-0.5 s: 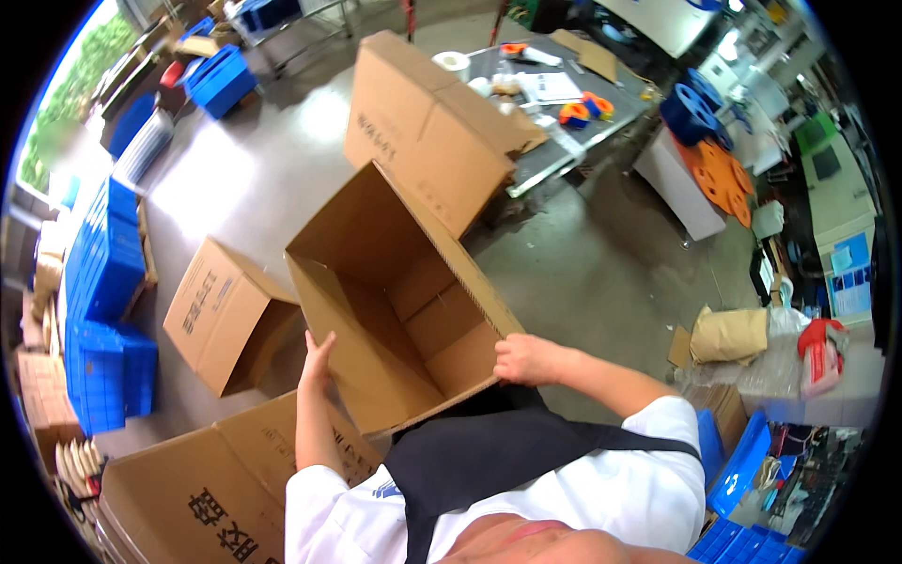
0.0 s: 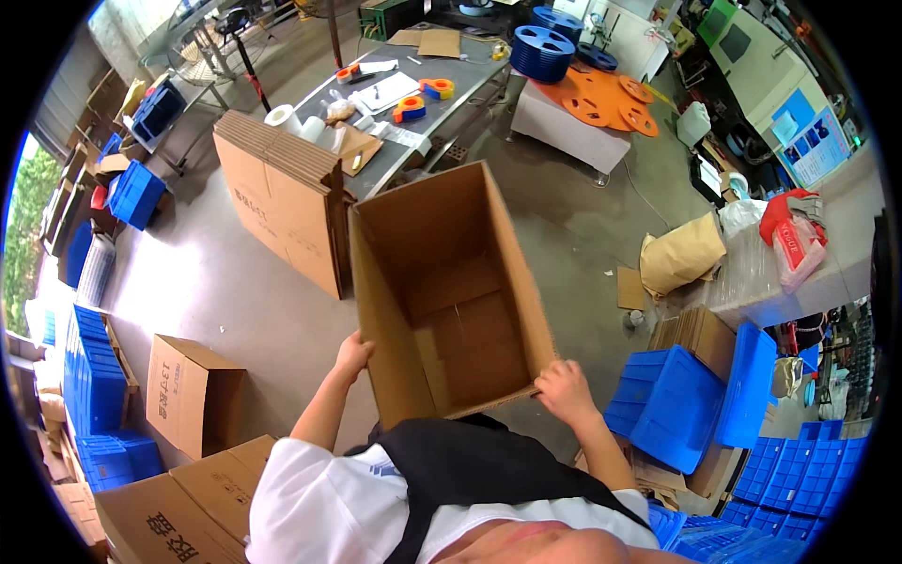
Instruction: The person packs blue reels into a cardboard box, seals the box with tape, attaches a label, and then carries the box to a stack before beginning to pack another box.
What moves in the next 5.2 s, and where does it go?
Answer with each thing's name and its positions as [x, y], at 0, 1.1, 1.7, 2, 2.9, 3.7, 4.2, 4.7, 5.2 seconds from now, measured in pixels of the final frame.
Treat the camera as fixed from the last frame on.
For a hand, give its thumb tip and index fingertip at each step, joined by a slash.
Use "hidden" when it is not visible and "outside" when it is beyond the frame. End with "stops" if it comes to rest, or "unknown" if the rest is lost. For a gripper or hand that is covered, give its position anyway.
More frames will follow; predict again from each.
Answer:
open cardboard box: [448, 296] [513, 156] [508, 138] stops
stack of blue reels: [541, 55] [541, 55] [541, 55] [541, 65] [556, 72] [585, 82] [591, 79] [600, 80] [612, 93]
left hand: [373, 346]/[376, 336] [516, 195]/[495, 189] [515, 202]/[490, 202] [551, 195]/[523, 186] [565, 212]/[549, 219] [543, 111]/[529, 105] [625, 72]/[609, 54] [604, 117]/[594, 98] [587, 115]/[586, 104]
right hand: [538, 398]/[545, 392] [578, 204]/[577, 201] [561, 85]/[559, 74] [547, 93]/[546, 97] [553, 96]/[547, 95] [620, 57]/[607, 61] [631, 56]/[615, 61] [632, 58]/[618, 62] [625, 66]/[612, 73]

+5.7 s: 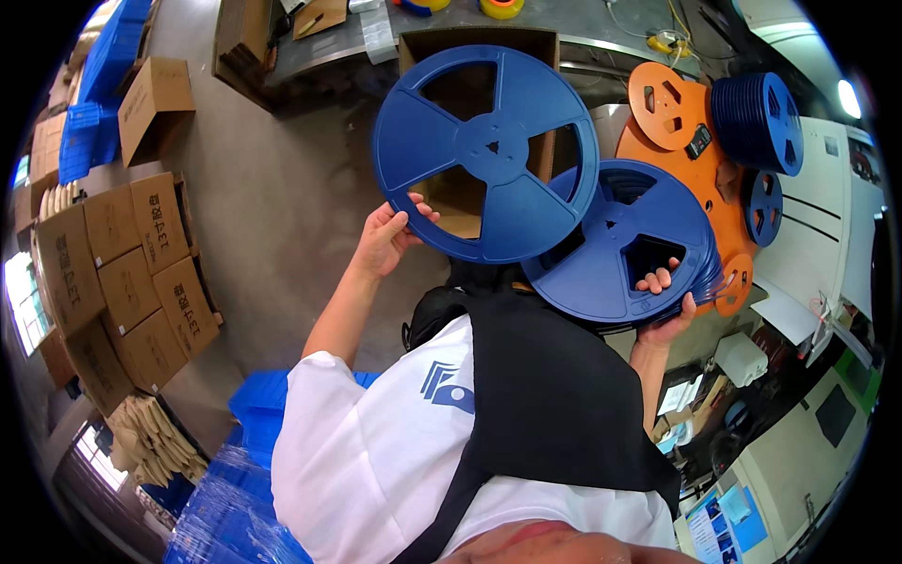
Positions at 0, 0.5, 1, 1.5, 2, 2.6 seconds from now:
blue plastic reel: [486, 152] [472, 147] [494, 153] [542, 166] [542, 166] hidden
blue plastic reel: [616, 237] [616, 244] [627, 248] [630, 237] [634, 238] [529, 141]
left hand: [405, 211]/[417, 197] [461, 176]/[464, 168] [532, 211]/[541, 163] [641, 310]/[677, 261] [521, 273]/[555, 245] [451, 207]/[460, 189]
right hand: [690, 299]/[673, 259] [685, 305]/[670, 268] [700, 329]/[689, 293] [700, 332]/[680, 298] [709, 315]/[692, 275] [688, 292]/[666, 258]

